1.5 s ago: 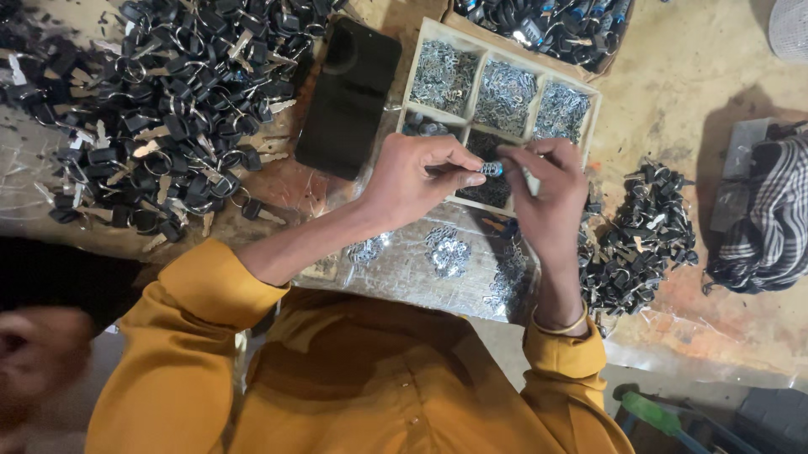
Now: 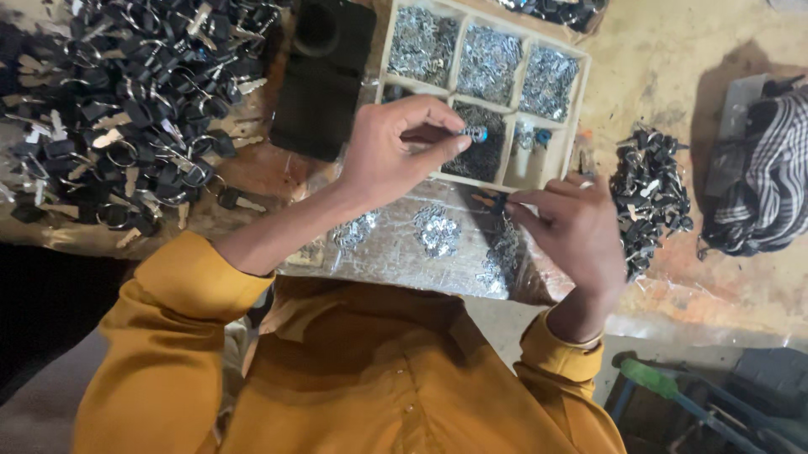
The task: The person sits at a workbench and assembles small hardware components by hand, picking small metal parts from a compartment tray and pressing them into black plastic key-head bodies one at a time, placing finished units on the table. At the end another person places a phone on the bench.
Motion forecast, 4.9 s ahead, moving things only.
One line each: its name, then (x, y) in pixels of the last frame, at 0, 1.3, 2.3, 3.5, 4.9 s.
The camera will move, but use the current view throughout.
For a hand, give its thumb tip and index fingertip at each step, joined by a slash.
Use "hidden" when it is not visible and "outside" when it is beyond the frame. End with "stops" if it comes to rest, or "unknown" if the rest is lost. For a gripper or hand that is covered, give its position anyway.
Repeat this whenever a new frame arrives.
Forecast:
blue-capped metal lock cylinder: (475, 134) (381, 312) (388, 312) (373, 307) (320, 319)
black-headed keys on a ring: (496, 202) (481, 217) stops
left hand: (462, 142)/(463, 129) (368, 324)/(368, 305) (375, 325)/(374, 308) (365, 326)/(363, 303) (316, 335)/(308, 320)
right hand: (513, 209)/(518, 197) (400, 334)/(398, 321) (426, 325)/(431, 314) (422, 337)/(425, 333) (335, 329)/(332, 318)

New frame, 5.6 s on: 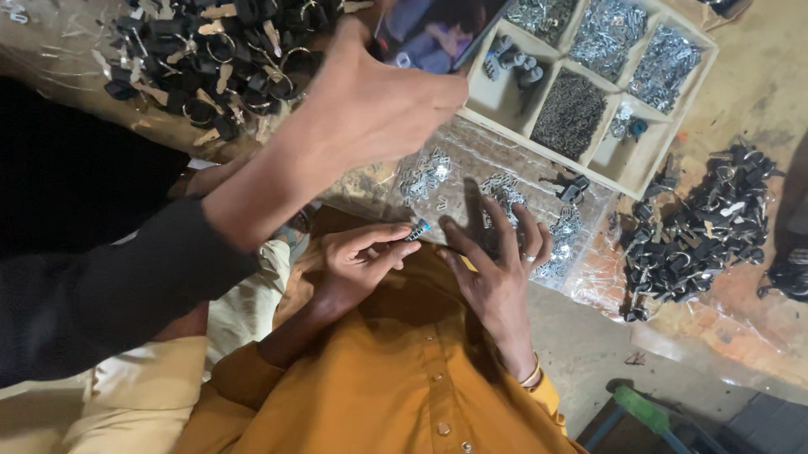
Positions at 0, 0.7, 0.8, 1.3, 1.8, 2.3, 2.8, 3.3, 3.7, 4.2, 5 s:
blue-capped metal lock cylinder: (417, 231) (448, 238) (447, 239) (435, 246) (419, 237) (456, 242) (454, 245) (441, 236) stops
left hand: (409, 249)/(406, 232) (439, 254)/(439, 234) (437, 255)/(438, 237) (423, 260)/(426, 242) (407, 251)/(407, 234) (442, 256)/(444, 238) (444, 258)/(445, 242) (428, 252)/(428, 232) stops
right hand: (445, 254)/(451, 230) (464, 250)/(477, 242) (462, 250)/(480, 237) (438, 257)/(443, 246) (437, 254)/(444, 223) (480, 256)/(485, 251) (459, 260)/(467, 251) (465, 258)/(479, 236) (476, 264)/(482, 255) (453, 251)/(467, 238) (469, 262)/(475, 254)

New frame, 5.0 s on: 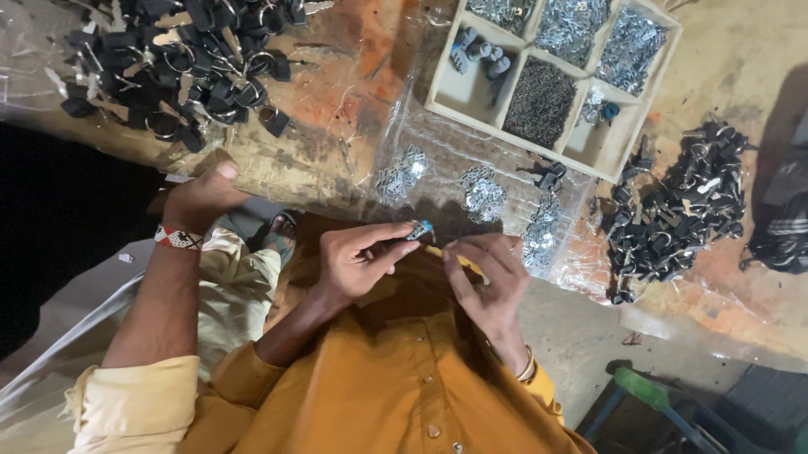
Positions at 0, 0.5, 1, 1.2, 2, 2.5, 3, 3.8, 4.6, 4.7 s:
blue-capped metal lock cylinder: (419, 230) (431, 233) (448, 261) (445, 262) (454, 252) (448, 266) (450, 281) (459, 293) (470, 284) (472, 276)
black-headed keys on a ring: (548, 177) (548, 177) (548, 177) (548, 177) (500, 252) (486, 269) (489, 280) (481, 275) (489, 264) (487, 257)
left hand: (409, 247)/(408, 227) (419, 249)/(420, 228) (431, 277)/(440, 263) (439, 269)/(445, 253) (444, 253)/(405, 241) (439, 268)/(396, 258) (438, 279)/(396, 272) (452, 290)/(410, 280) (457, 280)/(410, 265) (460, 279)/(412, 268)
right hand: (448, 255)/(453, 246) (441, 248)/(451, 237) (441, 279)/(451, 261) (523, 203)/(541, 184) (494, 263)/(504, 248) (498, 284)/(490, 277) (494, 294)/(496, 288) (466, 302)/(465, 281) (474, 288)/(479, 270) (472, 280)/(475, 261)

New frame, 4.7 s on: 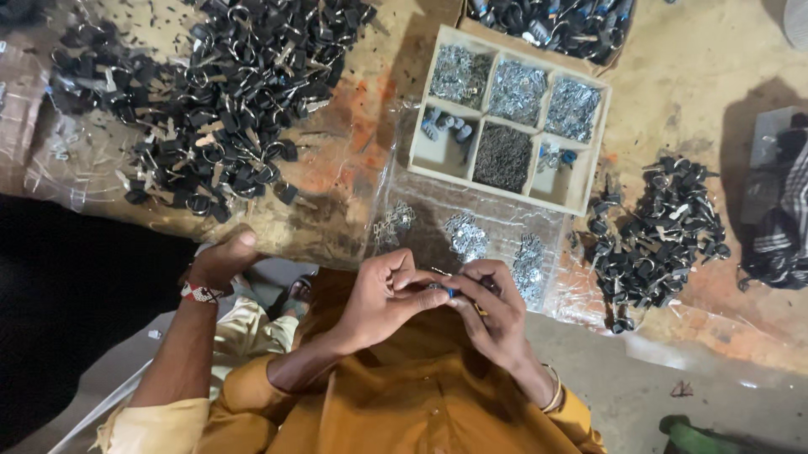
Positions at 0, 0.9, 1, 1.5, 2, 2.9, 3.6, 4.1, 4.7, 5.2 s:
blue-capped metal lock cylinder: (448, 291) (450, 289) (450, 289) (443, 287) (415, 273) outside (409, 256) (402, 249) (394, 244) (379, 245)
black-headed keys on a ring: (470, 281) (468, 277) (468, 279) (459, 275) (486, 281) (457, 262) (479, 266) (451, 256) (404, 259) (388, 256)
left hand: (439, 294)/(396, 288) (442, 288)/(406, 284) (440, 287)/(401, 281) (433, 286)/(397, 287) (413, 278)/(414, 263) outside (410, 268)/(411, 249) (400, 259)/(394, 245) (388, 258)/(384, 244) (376, 258)/(375, 244)
right hand: (452, 298)/(451, 279) (457, 290)/(455, 274) (454, 292)/(454, 274) (445, 288)/(442, 271) (472, 280)/(474, 265) (439, 257)/(441, 244) (469, 265)/(472, 253) (443, 263)/(446, 246) (401, 255)/(400, 242) (392, 252)/(382, 237)

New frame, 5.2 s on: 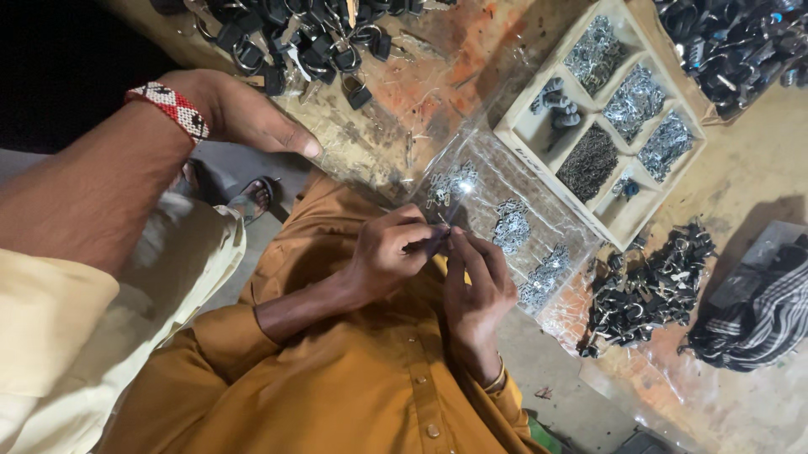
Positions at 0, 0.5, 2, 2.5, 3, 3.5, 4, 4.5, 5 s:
blue-capped metal lock cylinder: (444, 232) (448, 228) (450, 226) (454, 240) (458, 269) (462, 276) (448, 269) (452, 274) (453, 281)
black-headed keys on a ring: (460, 252) (463, 256) (446, 242) (489, 273) (483, 271) (479, 269) (471, 262) (470, 265) (472, 271)
left hand: (435, 243)/(442, 230) (436, 238)/(441, 224) (433, 237)/(436, 228) (445, 250)/(447, 232) (447, 269)/(450, 258) (449, 269)/(409, 256) (438, 270)/(405, 254) (443, 274)/(402, 256) (444, 282)/(401, 261)
right hand: (457, 246)/(458, 229) (455, 244)/(462, 232) (450, 246)/(447, 233) (499, 259)/(496, 253) (455, 278)/(461, 260) (457, 280)/(463, 264) (451, 276)/(457, 260) (450, 279)/(457, 264) (451, 286)/(458, 271)

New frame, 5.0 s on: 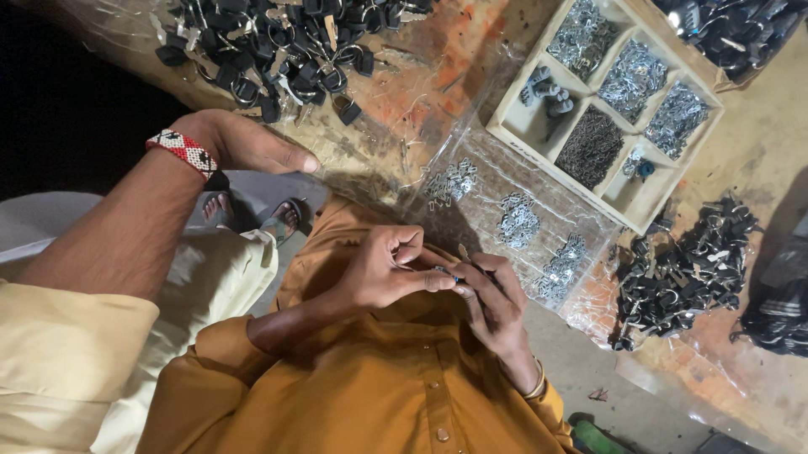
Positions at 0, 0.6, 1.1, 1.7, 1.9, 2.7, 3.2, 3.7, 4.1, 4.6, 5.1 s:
blue-capped metal lock cylinder: (452, 276) (437, 257) (442, 263) (463, 269) (476, 269) hidden hidden hidden hidden hidden hidden
black-headed keys on a ring: (473, 265) (502, 270) (485, 273) (506, 281) (497, 277) hidden hidden hidden hidden hidden hidden
black-headed keys on a ring: hidden hidden hidden hidden hidden hidden hidden hidden (742, 283) (678, 264) (698, 260)
left hand: (443, 278)/(398, 261) (424, 252)/(379, 245) (432, 257)/(385, 252) (449, 264)/(407, 254) (468, 271)/(424, 257) (445, 154)/(462, 136) (432, 222)/(452, 189) (547, 159)/(569, 135) (554, 130)/(582, 114) (612, 139)/(616, 122) (618, 137)/(620, 120)
right hand: (455, 281)/(458, 266) (489, 264)/(495, 251) (482, 275)/(485, 268) (513, 288)/(507, 276) (501, 292)/(493, 281) unknown

